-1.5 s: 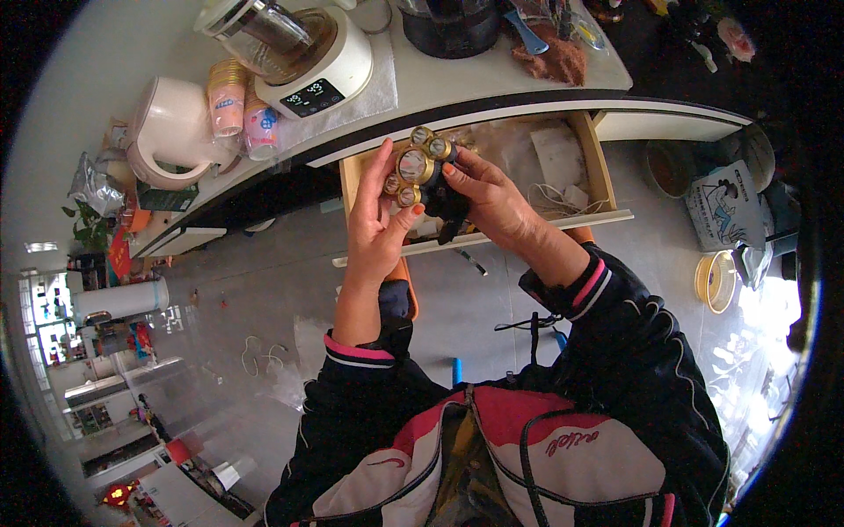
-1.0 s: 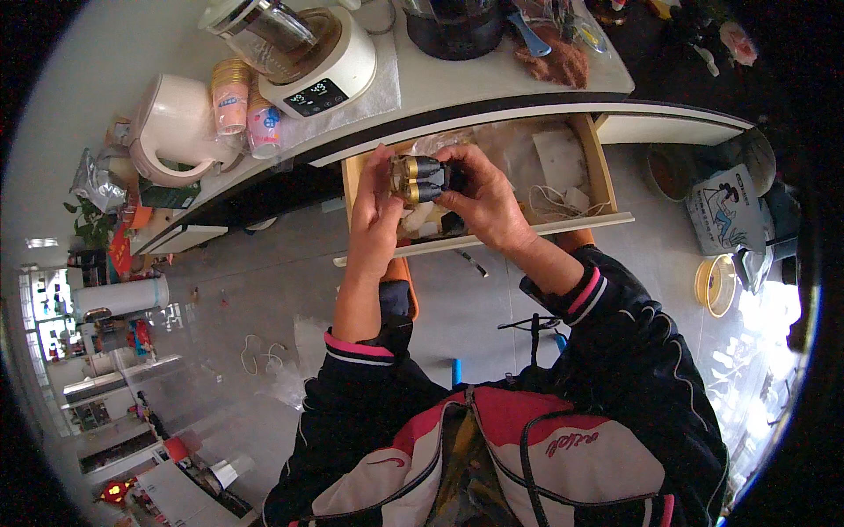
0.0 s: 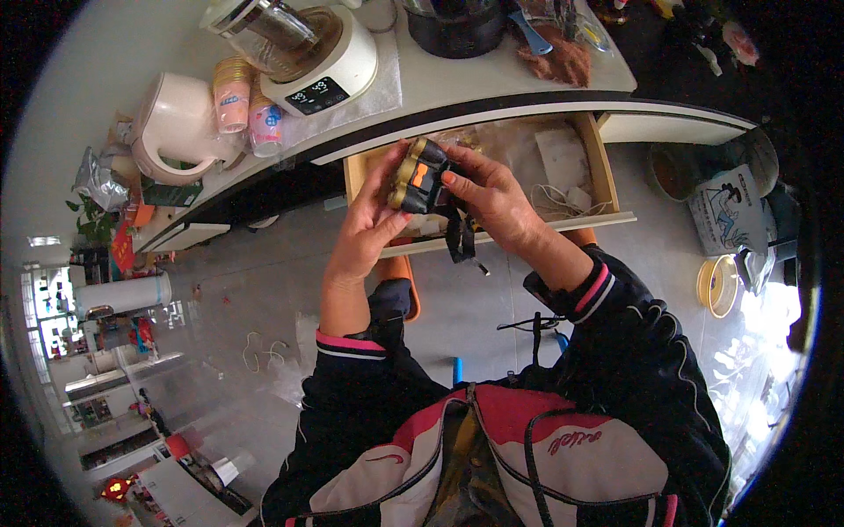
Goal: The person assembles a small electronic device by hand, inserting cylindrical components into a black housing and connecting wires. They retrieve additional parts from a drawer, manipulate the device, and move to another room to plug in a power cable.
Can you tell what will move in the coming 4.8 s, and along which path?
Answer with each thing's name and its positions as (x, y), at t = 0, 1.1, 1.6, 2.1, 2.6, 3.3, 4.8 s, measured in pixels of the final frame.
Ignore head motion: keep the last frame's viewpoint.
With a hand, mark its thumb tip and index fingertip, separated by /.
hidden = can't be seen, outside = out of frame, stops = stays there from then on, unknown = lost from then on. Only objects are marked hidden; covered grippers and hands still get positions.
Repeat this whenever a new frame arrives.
left hand: (411, 214)/(399, 147) (437, 202)/(412, 148) (441, 199)/(415, 147) (441, 199)/(412, 146) (446, 197)/(412, 146) (445, 194)/(420, 153) (393, 185)/(389, 150)
right hand: (444, 175)/(434, 152) (448, 186)/(449, 163) (451, 185)/(452, 168) (447, 182)/(449, 163) (448, 180)/(450, 165) (453, 173)/(455, 163) (433, 172)/(433, 169)

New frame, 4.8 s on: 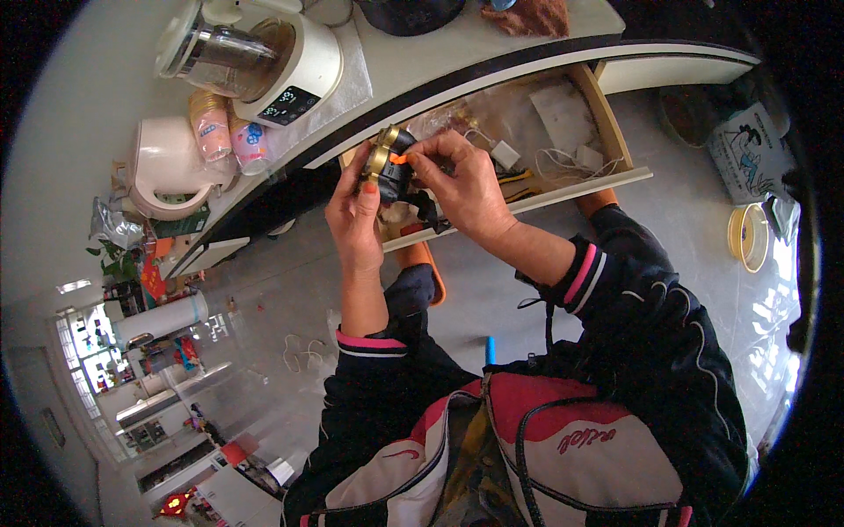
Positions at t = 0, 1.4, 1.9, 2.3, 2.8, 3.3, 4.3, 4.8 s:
black and gold headlamp: (392, 165) (394, 167) (384, 202) (382, 227) (310, 215) (288, 210) (352, 178) (392, 169)
white charger with short cable: (505, 155) (505, 155) (505, 155) (505, 155) (505, 155) (507, 155) (464, 163) (447, 167)
left hand: (370, 184)/(365, 146) (382, 188)/(367, 150) (386, 208)/(374, 170) (380, 227)/(375, 194) (297, 210)/(284, 197) (269, 210)/(261, 203) (338, 179)/(321, 170) (382, 169)/(356, 155)
right hand: (414, 160)/(416, 156) (416, 158)/(420, 157) (405, 204)/(404, 195) (395, 224)/(393, 214) (411, 247)/(412, 240) (502, 147)/(510, 135) (490, 128)/(458, 139) (468, 140)/(450, 160)

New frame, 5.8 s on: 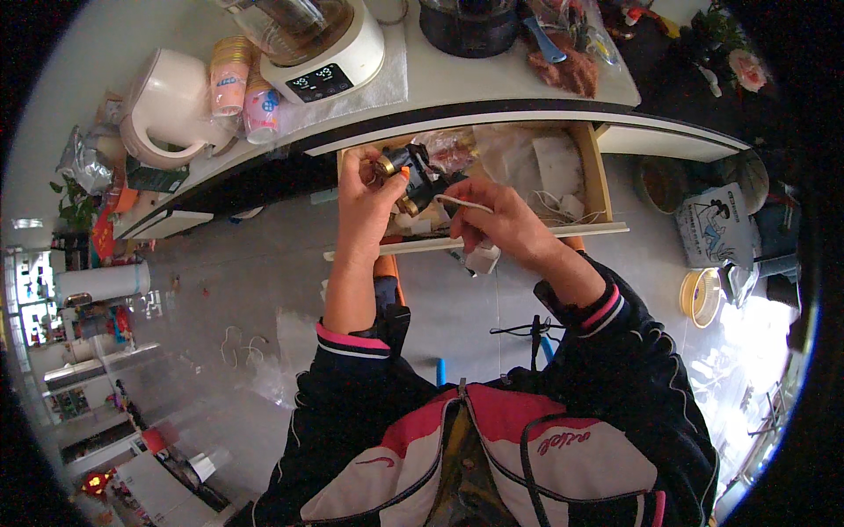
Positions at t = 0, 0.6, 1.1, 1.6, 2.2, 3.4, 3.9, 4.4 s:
black and gold headlamp: (406, 178) (400, 176) (426, 180) (429, 183) (429, 183) (386, 174) (389, 174) (394, 175)
white charger with short cable: (483, 258) (523, 251) (480, 236) (470, 228) hidden (459, 214) (437, 184) (438, 191)
left hand: (404, 174)/(383, 153) (392, 173)/(372, 152) (421, 176)/(401, 151) (429, 184)/(407, 160) (436, 188)/(412, 170) (386, 171)/(357, 157) stops
right hand: (460, 216)/(448, 201) (497, 199)/(492, 189) (472, 186)/(463, 205) (461, 193)/(460, 209) (452, 197)/(462, 198) (459, 178)/(450, 182) (452, 187)/(448, 178) (447, 193)/(446, 183)

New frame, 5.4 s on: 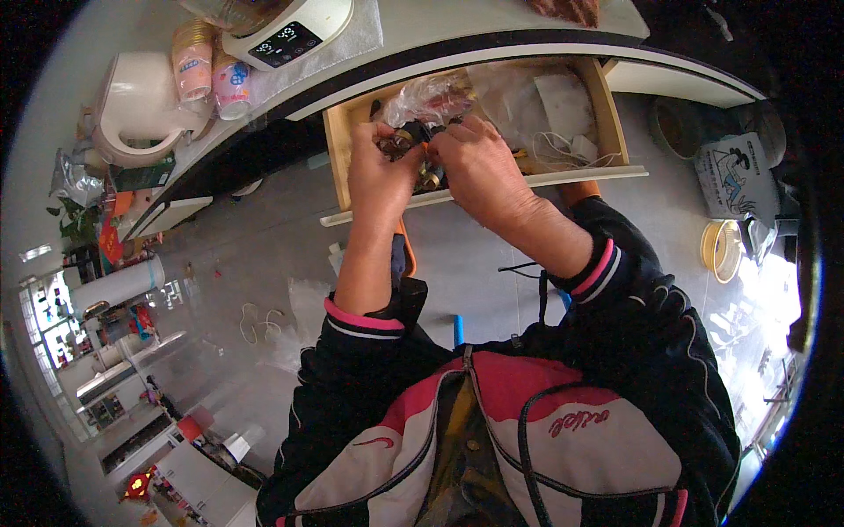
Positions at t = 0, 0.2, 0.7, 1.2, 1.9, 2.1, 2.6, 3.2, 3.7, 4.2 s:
black and gold headlamp: (413, 148) (414, 146) (410, 147) (409, 140) (392, 143) (381, 145) (377, 148) (382, 149) (391, 157) (397, 162)
white charger with short cable: hidden hidden hidden hidden (432, 152) (422, 161) (412, 163) (407, 163) (492, 147) (497, 163)
left hand: (420, 146)/(392, 134) (419, 142)/(397, 128) (412, 140)/(393, 124) (420, 148)/(391, 123) (389, 135)/(364, 121) (378, 135)/(354, 124) (377, 137)/(353, 123) (384, 139)/(362, 122) (396, 146)/(376, 131) (405, 154)/(384, 141)
right hand: (449, 157)/(442, 151) (453, 152)/(450, 150) (450, 150)/(444, 145) (439, 145)/(435, 140) (446, 159)/(443, 149) (433, 167)/(430, 158) (422, 172)/(417, 160) (418, 170)/(413, 162) (425, 168)/(417, 158) (434, 182)/(429, 172)

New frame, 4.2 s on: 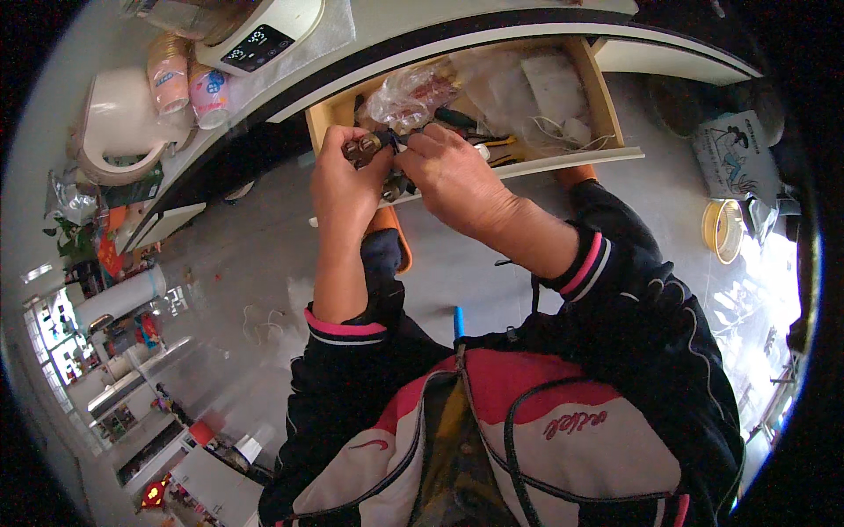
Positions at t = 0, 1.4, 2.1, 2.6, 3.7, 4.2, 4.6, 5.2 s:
black and gold headlamp: (378, 158) (250, 156) (257, 153) (271, 150) (429, 201) (369, 170) (431, 218) (407, 162)
white charger with short cable: (481, 153) (400, 125) (411, 126) stops
white USB cable: (557, 133) (557, 133) (512, 128) (477, 126) (517, 35) (479, 148) (527, 107) (521, 85)
empty clear plastic bag: (493, 90) (493, 90) (493, 90) (493, 90) (484, 87) (473, 82) (487, 85) (491, 94)
left hand: (386, 150)/(363, 138) (238, 153)/(220, 158) (242, 152)/(228, 154) (258, 142)/(242, 143) (425, 192)/(435, 133) (351, 152)/(373, 95) (438, 209)/(479, 173) (385, 140)/(414, 101)
right hand: (417, 177)/(411, 167) (411, 123)/(406, 118) (468, 108)/(466, 97) (459, 113)/(459, 115) (528, 27)/(503, 32) (487, 71)/(479, 91) (530, 28)/(514, 32) (504, 48)/(495, 68)

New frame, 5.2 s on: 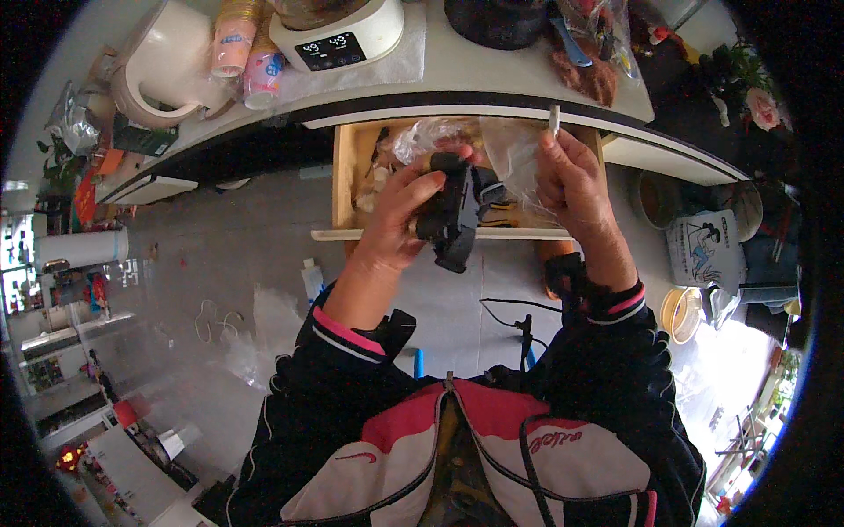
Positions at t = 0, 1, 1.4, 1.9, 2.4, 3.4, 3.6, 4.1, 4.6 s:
black and gold headlamp: (451, 204) (440, 213) (427, 197) (431, 207) (431, 209) (252, 165) (232, 176) (227, 175) (235, 171)
white charger with short cable: (431, 171) (431, 171) (431, 171) (431, 171) (431, 171) (431, 171) (431, 171) (426, 183) (491, 173)
white USB cable: (549, 165) (512, 156) (477, 194) (466, 196) (463, 199) (486, 163) (483, 164) hidden hidden
left hand: (443, 181)/(469, 155) (445, 196)/(451, 176) (425, 179)/(429, 161) (439, 197)/(445, 174) (441, 199)/(441, 178) (212, 163)/(220, 145) (198, 172)/(204, 156) (191, 173)/(198, 161) (200, 165)/(208, 159)
right hand: (549, 133)/(535, 146) (496, 156)/(489, 168) (456, 204)/(465, 213) (454, 220)/(465, 219) (452, 226)/(460, 215) (480, 168)/(489, 164) (477, 171)/(482, 163) (441, 194)/(440, 189) (483, 144)/(483, 144)

